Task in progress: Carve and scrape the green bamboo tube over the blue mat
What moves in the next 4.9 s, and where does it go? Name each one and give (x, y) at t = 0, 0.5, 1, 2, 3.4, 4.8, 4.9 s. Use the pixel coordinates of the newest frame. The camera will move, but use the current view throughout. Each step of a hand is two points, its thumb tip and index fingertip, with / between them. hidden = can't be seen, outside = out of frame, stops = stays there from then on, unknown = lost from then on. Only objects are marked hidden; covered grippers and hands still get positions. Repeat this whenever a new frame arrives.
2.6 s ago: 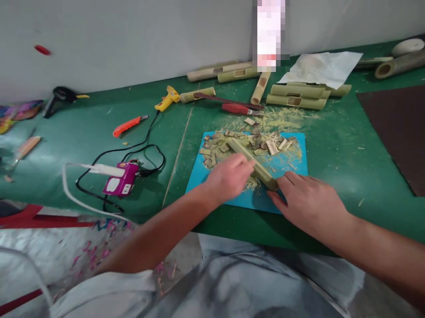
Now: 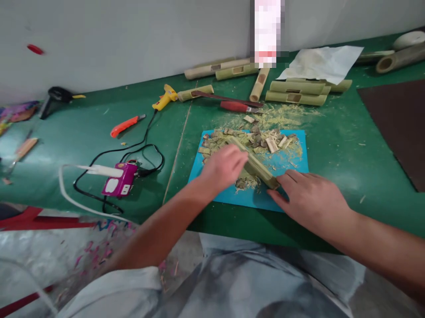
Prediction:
left hand: (255, 168)/(254, 169) (259, 175)/(258, 176) (268, 184)/(265, 186) (262, 177)/(259, 180) (276, 194)/(277, 193) (264, 177)/(260, 181) (261, 175)/(259, 177)

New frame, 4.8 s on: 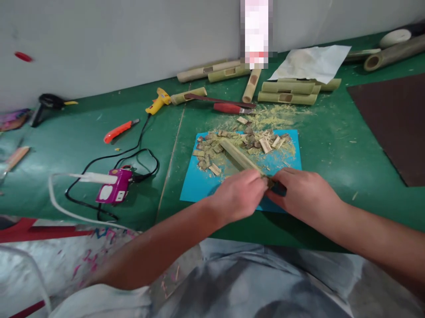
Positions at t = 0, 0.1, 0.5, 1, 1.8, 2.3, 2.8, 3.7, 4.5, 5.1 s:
green bamboo tube: (245, 163) (246, 162) (246, 161) (244, 162) (250, 170) (253, 171) (255, 171) (251, 172) (250, 171) (257, 171)
left hand: (257, 176)/(254, 181) (255, 175)/(253, 177) (254, 174)/(254, 175) (267, 192)/(269, 190) (246, 172)/(250, 169) (243, 169)/(249, 171) (250, 174)/(256, 175) (245, 165)/(245, 166) (245, 164)/(244, 168) (249, 166)/(249, 171)
right hand: (268, 187)/(277, 188) (268, 187)/(278, 188) (268, 188)/(278, 188) (271, 189)/(275, 187) (278, 177)/(276, 173) (271, 177)/(269, 173) stops

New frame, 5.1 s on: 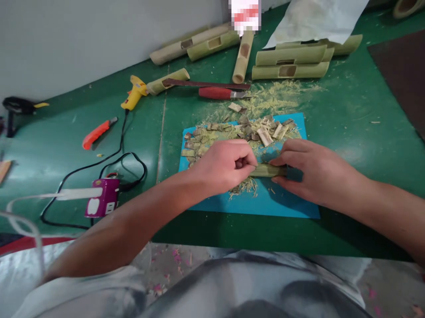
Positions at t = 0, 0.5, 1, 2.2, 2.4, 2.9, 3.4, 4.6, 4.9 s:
green bamboo tube: (258, 170) (256, 170) (250, 169) (248, 170) (247, 169) (250, 170) (254, 170) (255, 170) (261, 170)
left hand: (248, 165)/(249, 171) (246, 165)/(246, 171) (239, 165)/(238, 170) (236, 163)/(235, 168) (231, 164)/(230, 169) (226, 165)/(225, 169) (242, 165)/(244, 168) (243, 164)/(244, 168) (249, 164)/(251, 170)

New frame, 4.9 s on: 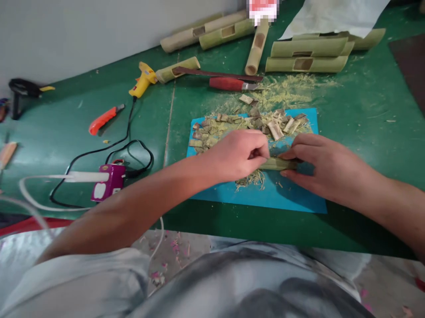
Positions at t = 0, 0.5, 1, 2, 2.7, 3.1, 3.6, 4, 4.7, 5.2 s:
green bamboo tube: (270, 163) (258, 162) (257, 162) (258, 157) (257, 158) (255, 157) (255, 158) (256, 158) (255, 159) (253, 159)
left hand: (258, 157)/(261, 162) (219, 157)/(216, 161) (226, 155)/(224, 158) (214, 141)/(219, 144) (222, 143)/(222, 139) (217, 138)/(218, 128) (215, 141)/(215, 139) (218, 142)/(218, 139) (218, 140)/(217, 138) (217, 139)/(217, 146)
right hand: (283, 170)/(280, 164) (283, 171)/(281, 164) (282, 170)/(280, 164) (280, 178)/(279, 168) (278, 178)/(278, 169) (277, 177)/(279, 169) (277, 176)/(278, 167) (278, 176)/(277, 168) (276, 177)/(277, 171) (274, 180)/(276, 175)

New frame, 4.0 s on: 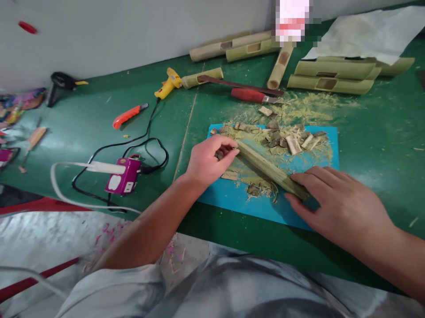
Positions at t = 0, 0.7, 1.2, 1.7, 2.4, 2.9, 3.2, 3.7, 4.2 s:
left hand: (235, 150)/(235, 147) (235, 148)/(234, 145) (235, 147)/(233, 154) (235, 149)/(234, 158) (238, 153)/(238, 161) (241, 155)/(240, 162) (242, 155)/(240, 163) (240, 154)/(239, 162) (239, 154)/(238, 160)
right hand: (293, 191)/(293, 183) (291, 193)/(292, 186) (289, 195)/(290, 190) (287, 196)/(289, 192) (285, 197)/(287, 190) stops

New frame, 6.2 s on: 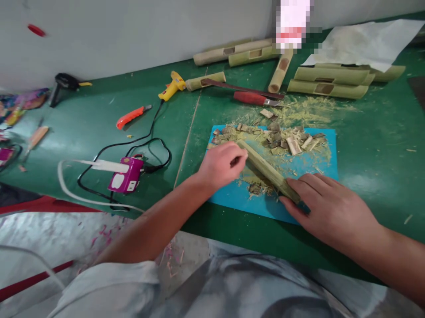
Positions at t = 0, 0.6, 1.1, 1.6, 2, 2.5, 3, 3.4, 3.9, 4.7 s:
left hand: (249, 158)/(247, 165) (255, 168)/(255, 173) (262, 175)/(259, 183) (262, 180)/(261, 187) (263, 179)/(261, 188) (259, 175)/(258, 183) (264, 179)/(261, 187) (271, 186)/(264, 194) (272, 187)/(266, 196) (270, 180)/(274, 176)

